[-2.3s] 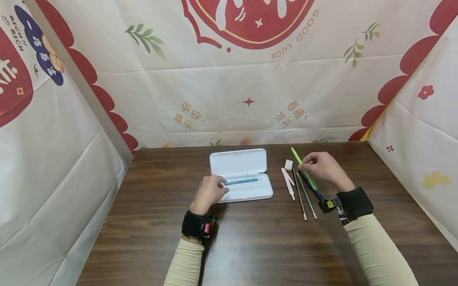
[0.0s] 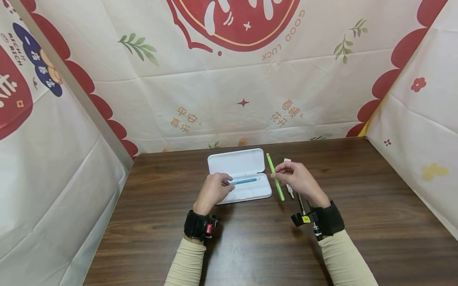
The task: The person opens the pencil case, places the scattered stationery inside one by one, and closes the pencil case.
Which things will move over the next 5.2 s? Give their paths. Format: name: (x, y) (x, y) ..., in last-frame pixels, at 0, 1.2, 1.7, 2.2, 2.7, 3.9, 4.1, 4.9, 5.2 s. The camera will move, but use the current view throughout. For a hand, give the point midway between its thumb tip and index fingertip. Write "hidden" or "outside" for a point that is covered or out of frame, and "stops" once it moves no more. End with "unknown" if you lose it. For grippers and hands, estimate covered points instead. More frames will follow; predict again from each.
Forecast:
lime green pen: (276, 177) (273, 181) (271, 182) (270, 183) (263, 185) (260, 180) stops
left hand: (241, 184) (248, 183) (251, 183) (257, 183) (266, 183) stops
right hand: (282, 175) (279, 179) (278, 180) (276, 181) (269, 182) (267, 178) stops

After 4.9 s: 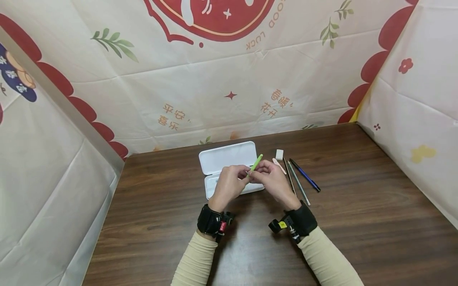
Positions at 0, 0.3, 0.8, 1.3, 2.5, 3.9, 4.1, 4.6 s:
lime green pen: (250, 172) (249, 172) (241, 170) (238, 170) (233, 166) (233, 176) stops
left hand: (259, 175) (258, 175) (250, 172) (248, 171) (243, 167) (239, 177) stops
right hand: (258, 171) (259, 170) (265, 167) (269, 165) (280, 160) stops

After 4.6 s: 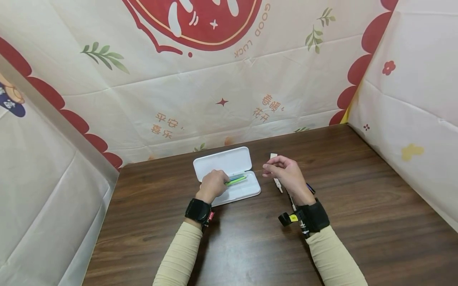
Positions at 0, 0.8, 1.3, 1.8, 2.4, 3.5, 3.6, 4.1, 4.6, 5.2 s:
dark blue pen: (308, 186) (308, 186) (308, 186) (308, 186) (308, 186) (308, 186) (308, 186) (308, 186) (308, 186) (282, 180)
left hand: (235, 184) (234, 184) (234, 183) (232, 183) (228, 184) (219, 187) (218, 188) (212, 191) (209, 191) (208, 191)
right hand: (272, 165) (270, 167) (270, 167) (270, 168) (269, 168) (296, 163) (298, 164) (305, 167) (306, 170) (303, 175)

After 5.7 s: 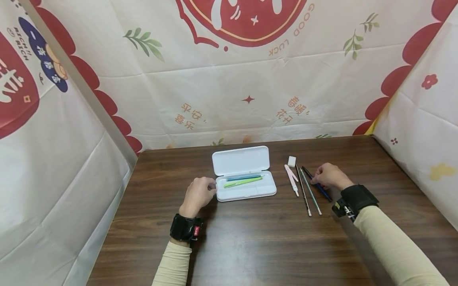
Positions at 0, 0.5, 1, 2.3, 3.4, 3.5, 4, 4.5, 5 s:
dark blue pen: (317, 184) (318, 184) (319, 185) (322, 178) (319, 176) (319, 176) (312, 174) (305, 175) (297, 175)
left hand: (224, 187) (223, 187) (223, 187) (223, 184) (232, 179) (233, 179) (236, 179) (242, 180) (246, 179)
right hand: (322, 182) (322, 182) (322, 182) (326, 174) (322, 172) (321, 171) (314, 170) (307, 169) (298, 169)

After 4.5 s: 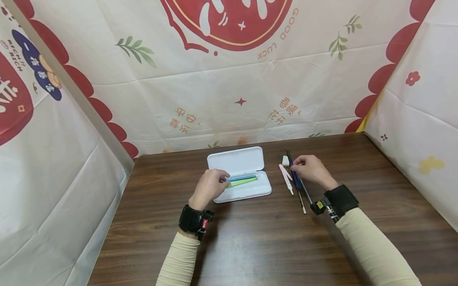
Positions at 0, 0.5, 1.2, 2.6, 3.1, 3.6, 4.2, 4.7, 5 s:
dark blue pen: (294, 172) (286, 173) (276, 172) (264, 174) (259, 175) (253, 175) (250, 172) stops
left hand: (237, 180) (241, 180) (246, 180) (250, 177) (254, 177) (258, 177) stops
right hand: (300, 168) (291, 168) (283, 169) (271, 171) (266, 172) (260, 172) stops

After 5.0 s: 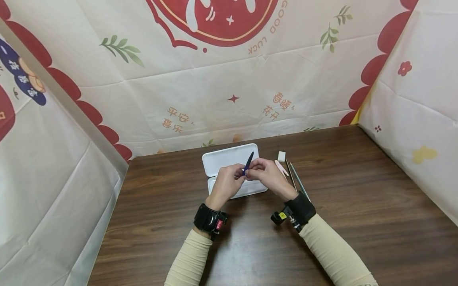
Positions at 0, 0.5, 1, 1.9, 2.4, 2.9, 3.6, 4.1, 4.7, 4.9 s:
dark blue pen: (245, 170) (244, 170) (240, 171) (232, 172) (231, 173) (232, 175) (235, 177) stops
left hand: (254, 173) (252, 173) (248, 174) (241, 174) (239, 175) (241, 177) stops
right hand: (254, 170) (259, 171) (266, 169) (288, 162) (295, 160) stops

